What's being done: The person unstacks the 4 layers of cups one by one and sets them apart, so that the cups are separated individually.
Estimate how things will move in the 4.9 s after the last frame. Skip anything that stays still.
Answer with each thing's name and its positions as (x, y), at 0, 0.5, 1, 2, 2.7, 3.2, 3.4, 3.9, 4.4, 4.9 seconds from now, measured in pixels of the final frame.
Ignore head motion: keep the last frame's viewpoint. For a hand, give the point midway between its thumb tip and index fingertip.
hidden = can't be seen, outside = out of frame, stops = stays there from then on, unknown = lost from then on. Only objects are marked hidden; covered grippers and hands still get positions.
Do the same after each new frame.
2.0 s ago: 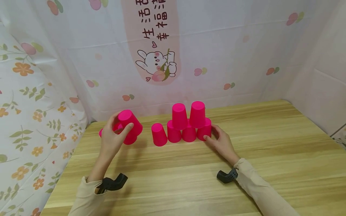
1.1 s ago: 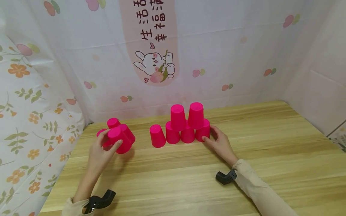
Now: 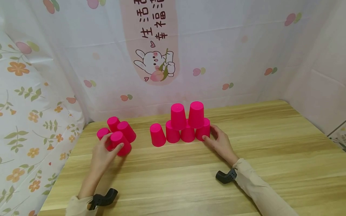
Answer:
left hand: (119, 140) (121, 139) (119, 138) (128, 127) (156, 119) (168, 114) (172, 113) (176, 109) (179, 109) (180, 111)

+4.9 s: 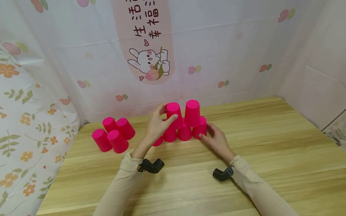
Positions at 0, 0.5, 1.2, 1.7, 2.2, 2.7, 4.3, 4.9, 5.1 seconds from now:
pink plastic cup: (175, 115) (171, 114) (159, 114) (149, 116) (133, 122) (125, 127) (102, 149) (98, 153) (100, 154)
left hand: (175, 110) (171, 108) (158, 109) (147, 111) (131, 117) (123, 123) (98, 144) (94, 148) (95, 149)

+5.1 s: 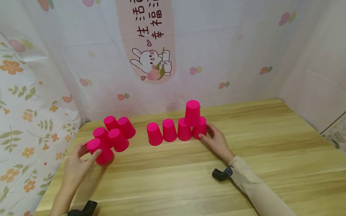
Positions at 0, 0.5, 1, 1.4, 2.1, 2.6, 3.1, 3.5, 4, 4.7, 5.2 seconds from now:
pink plastic cup: (101, 152) (102, 153) (106, 150) (106, 151) (112, 149) stops
left hand: (96, 147) (98, 149) (101, 147) (99, 147) (111, 137) (148, 134) (172, 125) (182, 114) (194, 108) stops

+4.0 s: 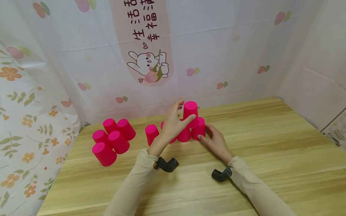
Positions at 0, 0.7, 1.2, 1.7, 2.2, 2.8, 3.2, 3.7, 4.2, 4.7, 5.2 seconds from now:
pink plastic cup: (104, 154) (104, 154) (104, 154) (104, 154) (104, 154) (104, 154) (104, 154) (104, 154) (104, 154) (104, 154) (88, 150)
pink plastic cup: (190, 113) (190, 114) (188, 114) (180, 118) (167, 119) (150, 121) (139, 125) (120, 139) (116, 146) (112, 151) (110, 154)
left hand: (191, 109) (192, 110) (190, 110) (181, 114) (168, 115) (150, 117) (137, 121) (117, 135) (113, 144) (111, 148) (109, 150)

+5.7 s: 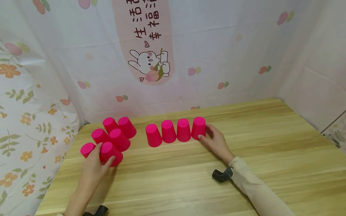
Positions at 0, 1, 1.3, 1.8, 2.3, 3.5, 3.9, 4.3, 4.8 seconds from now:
pink plastic cup: (154, 135) (154, 135) (154, 135) (154, 135) (155, 134) (142, 128) (142, 127) stops
left hand: (109, 151) (117, 144) (130, 140) (149, 131) (153, 129) (141, 122) stops

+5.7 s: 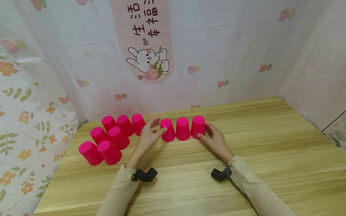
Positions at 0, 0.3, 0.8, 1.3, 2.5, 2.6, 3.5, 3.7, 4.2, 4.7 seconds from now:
pink plastic cup: (168, 130) (168, 130) (167, 131) (163, 133) (141, 137) (140, 137) (136, 137) (135, 137) (133, 135) (133, 135)
left hand: (165, 123) (168, 124) (168, 125) (163, 127) (140, 131) (139, 131) (135, 131) (134, 131) (137, 128) (157, 127)

